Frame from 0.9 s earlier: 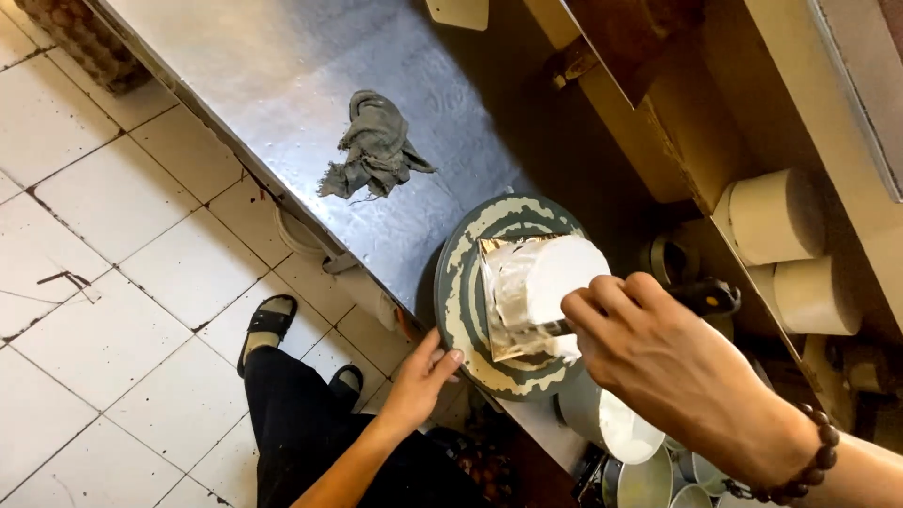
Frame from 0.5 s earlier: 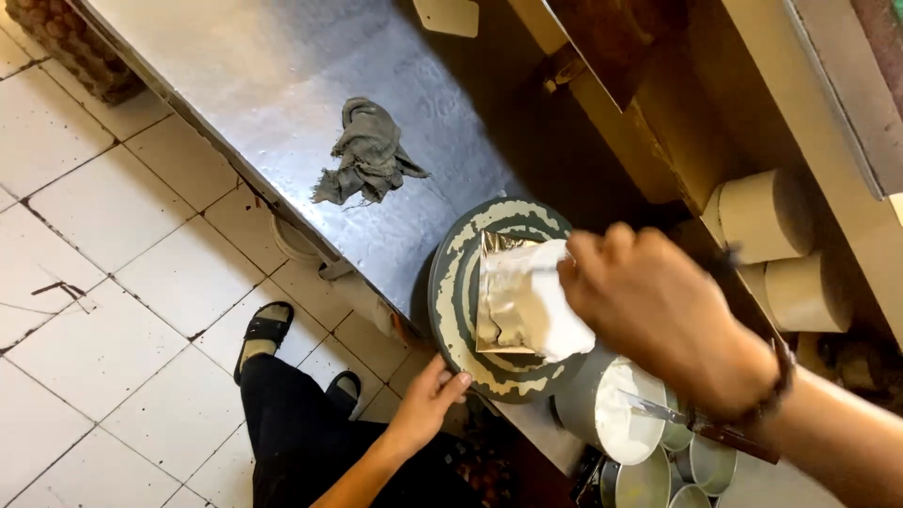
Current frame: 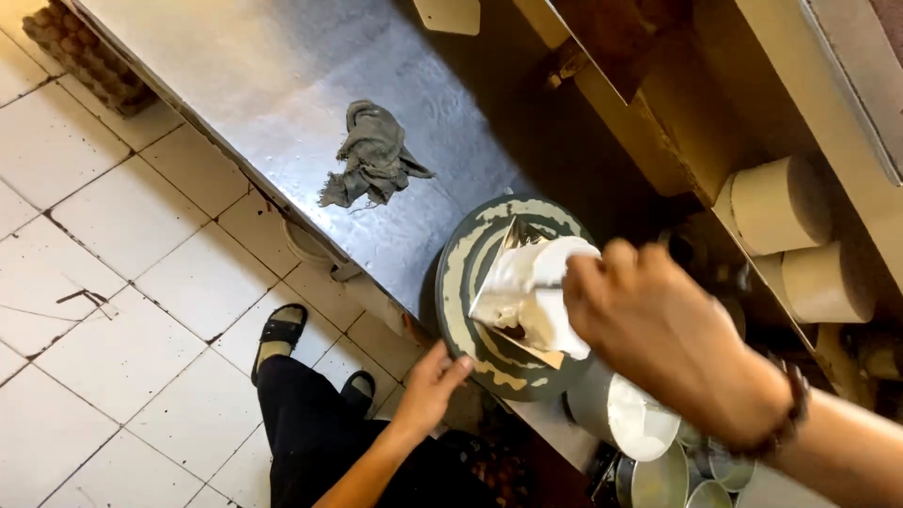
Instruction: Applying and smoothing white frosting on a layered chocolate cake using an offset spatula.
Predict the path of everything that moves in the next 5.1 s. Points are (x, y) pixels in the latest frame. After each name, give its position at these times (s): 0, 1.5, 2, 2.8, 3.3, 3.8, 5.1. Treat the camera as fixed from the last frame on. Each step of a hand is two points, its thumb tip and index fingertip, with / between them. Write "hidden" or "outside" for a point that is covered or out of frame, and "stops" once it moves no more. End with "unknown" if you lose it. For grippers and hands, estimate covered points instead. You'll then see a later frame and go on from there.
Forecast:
black-handled offset spatula: (600, 284) (824, 483) (649, 498) (723, 498) (678, 475) (669, 328) (634, 285)
left hand: (465, 361)/(467, 335) (530, 462)/(535, 419) (577, 454)/(578, 380) (588, 481)/(581, 401) (557, 451)/(542, 401) (475, 361)/(482, 340) (473, 352)/(480, 336)
right hand: (609, 294)/(613, 272) (843, 500)/(806, 463) (654, 503)/(643, 484) (719, 503)/(702, 483) outside/(689, 492) (762, 355)/(705, 328) (627, 304)/(616, 275)

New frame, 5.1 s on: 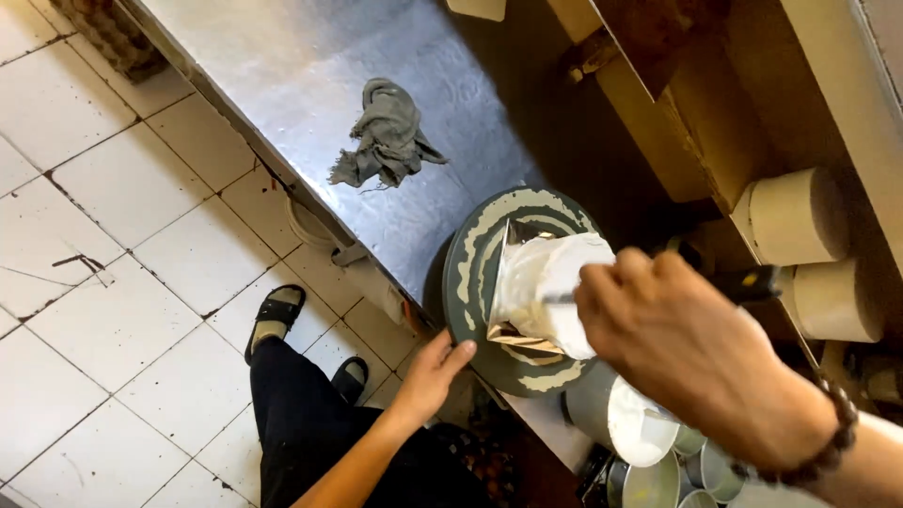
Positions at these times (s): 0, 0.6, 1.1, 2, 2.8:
black-handled offset spatula: (642, 292) (650, 290) (638, 257) (652, 284) (647, 288)
left hand: (469, 349)/(476, 333) (469, 355)/(477, 335) (481, 369)/(484, 349) (469, 347)/(472, 320) (486, 378)/(483, 397)
right hand: (634, 312)/(624, 281) (633, 303)/(585, 266) (624, 275)/(609, 245) (640, 302)/(600, 261) (632, 304)/(601, 254)

